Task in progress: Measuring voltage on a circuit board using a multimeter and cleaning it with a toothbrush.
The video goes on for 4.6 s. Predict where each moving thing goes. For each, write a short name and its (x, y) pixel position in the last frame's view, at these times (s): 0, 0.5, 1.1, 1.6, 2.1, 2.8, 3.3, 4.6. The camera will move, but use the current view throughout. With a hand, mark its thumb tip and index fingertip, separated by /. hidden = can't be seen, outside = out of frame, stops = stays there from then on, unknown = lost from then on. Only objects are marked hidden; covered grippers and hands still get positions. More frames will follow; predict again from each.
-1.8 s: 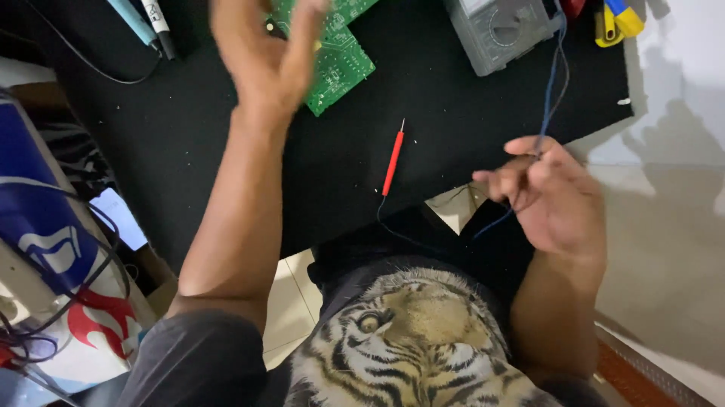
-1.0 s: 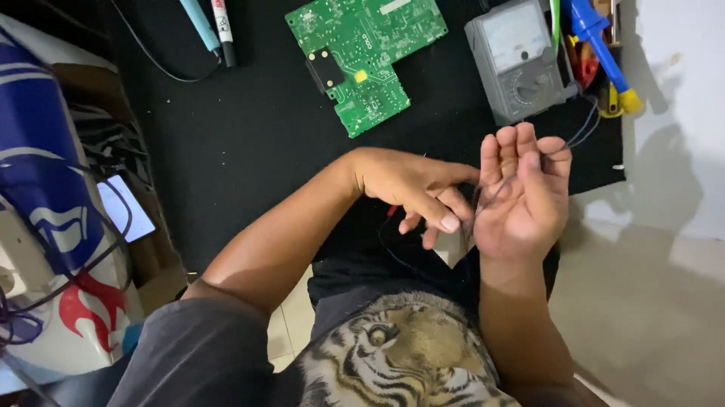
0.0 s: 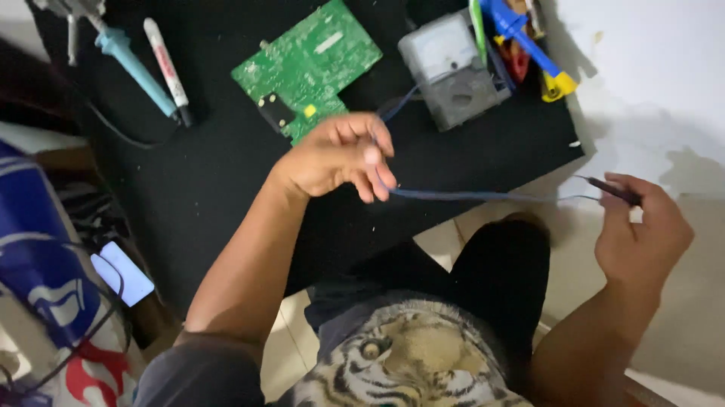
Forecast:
green circuit board: (308, 75) (308, 75) (308, 75) (308, 75) (308, 75) (345, 91) stops
red multimeter probe: (428, 202) (523, 186) (361, 127) (193, 70) (204, 43) (256, 71) (258, 69) (344, 123)
black multimeter probe: (613, 190) (580, 259) (487, 185) (467, 177) (428, 174) (435, 165) (449, 158) (429, 155)
left hand: (380, 160)/(389, 152) (397, 156)/(423, 122) (359, 138)/(367, 132) (219, 47)/(243, 43) (231, 28)/(251, 29) (237, 43)/(272, 59) (288, 61)/(301, 49) (368, 126)/(375, 114)
right hand: (611, 191)/(612, 178) (547, 232)/(530, 236) (411, 181)/(476, 162) (433, 156)/(399, 152) (402, 145)/(392, 137) (409, 147)/(417, 142) (436, 131)/(434, 129) (414, 152)/(415, 146)

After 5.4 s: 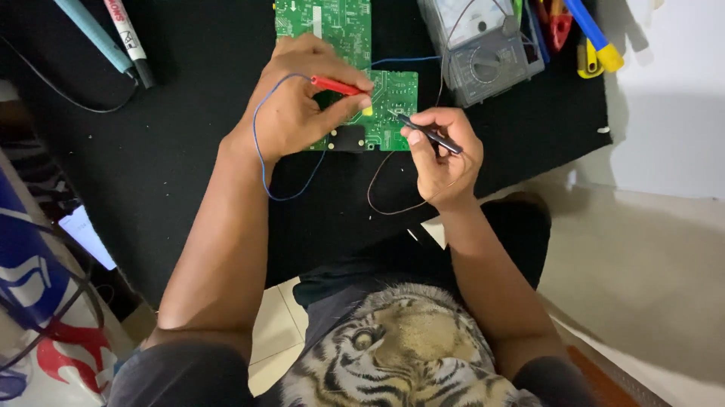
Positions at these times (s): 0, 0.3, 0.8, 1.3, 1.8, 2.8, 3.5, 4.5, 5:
right hand: (415, 131)/(415, 122) (408, 131)/(404, 120) (408, 131)/(404, 120) (405, 131)/(401, 120) (405, 132)/(403, 121) (408, 131)/(404, 121) (406, 131)/(402, 122) stops

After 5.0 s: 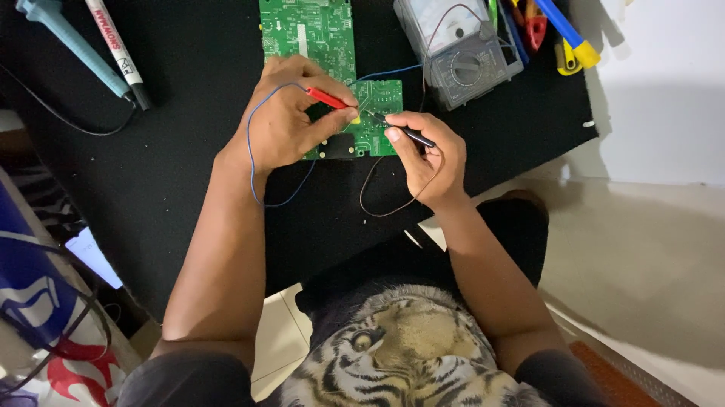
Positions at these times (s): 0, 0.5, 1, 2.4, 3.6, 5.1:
red multimeter probe: (327, 98) (330, 100) (330, 100) (325, 94) (324, 94) (271, 53)
black multimeter probe: (409, 132) (409, 132) (408, 133) (410, 134) (410, 134) (427, 132)
left hand: (354, 115)/(353, 107) (356, 117)/(355, 108) (355, 117)/(353, 109) (353, 108)/(349, 102) (353, 107)/(349, 100) (309, 57)/(305, 61)
right hand: (392, 133)/(386, 122) (393, 132)/(387, 123) (392, 132)/(387, 123) (394, 135)/(390, 128) (393, 134)/(389, 127) (412, 128)/(408, 116)

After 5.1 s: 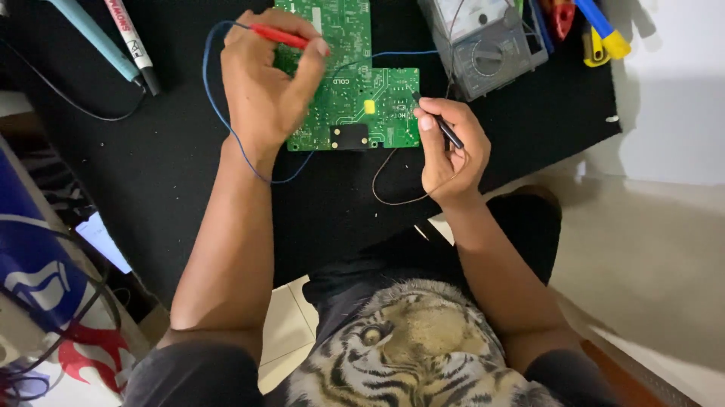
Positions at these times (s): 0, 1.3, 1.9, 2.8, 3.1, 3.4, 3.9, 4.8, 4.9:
red multimeter probe: (283, 37) (334, 80) (333, 82) stops
black multimeter probe: (442, 124) (419, 140) (413, 143) stops
left hand: (322, 42)/(318, 47) (360, 96)/(357, 91) (362, 105)/(356, 101) (362, 108)/(358, 104) (360, 106)/(357, 109) (359, 108)/(357, 108) (358, 107)/(355, 110) (355, 107)/(350, 113) (357, 109)/(348, 113)
right hand: (427, 120)/(423, 107) (400, 137)/(400, 124) (393, 135)/(390, 131) stops

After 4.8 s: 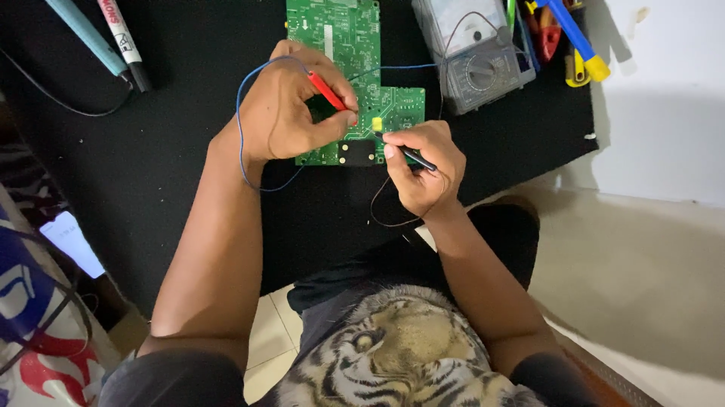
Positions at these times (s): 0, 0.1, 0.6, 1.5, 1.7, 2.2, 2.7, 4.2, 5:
red multimeter probe: (328, 92) (329, 94) (332, 95) (333, 94) (332, 94) (333, 95) (333, 95) (247, 15) (240, 15)
black multimeter probe: (411, 154) (410, 154) (409, 154) (409, 155) (408, 156) (409, 156) (409, 155) (463, 129) (445, 130)
left hand: (354, 117)/(348, 123) (356, 118)/(347, 122) (360, 120)/(353, 122) (359, 121)/(348, 125) (359, 118)/(350, 124) (358, 117)/(347, 125) (359, 118)/(348, 126) (282, 15)/(281, 20) (270, 17)/(271, 22)
right hand: (390, 146)/(386, 142) (390, 146)/(385, 141) (390, 144)/(384, 141) (389, 146)/(384, 142) (389, 146)/(384, 142) (388, 145)/(384, 142) (389, 144)/(384, 143) (457, 120)/(456, 108) (438, 131)/(435, 113)

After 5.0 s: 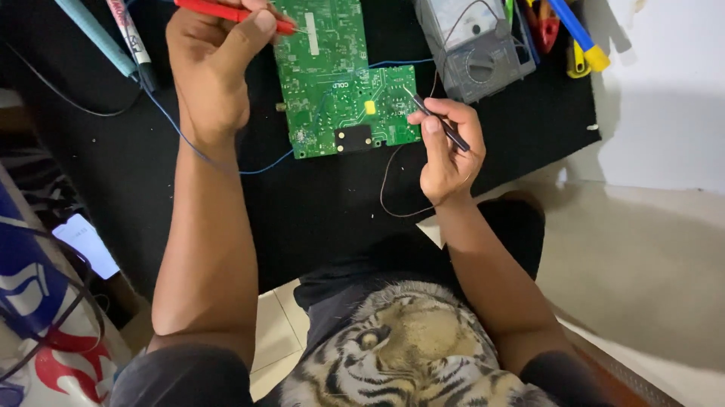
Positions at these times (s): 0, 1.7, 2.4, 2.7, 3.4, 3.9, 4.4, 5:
green circuit board: (338, 75) (352, 60) stops
red multimeter probe: (234, 14) (310, 42) (364, 96) (372, 108) stops
black multimeter probe: (439, 121) (444, 132) (449, 134) (454, 153) (444, 152) stops
left hand: (263, 14)/(265, 19) (348, 50)/(351, 50) (392, 110)/(395, 97) (397, 121)/(397, 113) (386, 125)/(392, 119) (386, 125)/(391, 121) (392, 122)/(394, 115) (387, 126)/(390, 117)
right hand: (432, 122)/(429, 104) (417, 140)/(426, 119) (438, 127)/(434, 118) (437, 142)/(435, 136) (424, 144)/(422, 142) stops

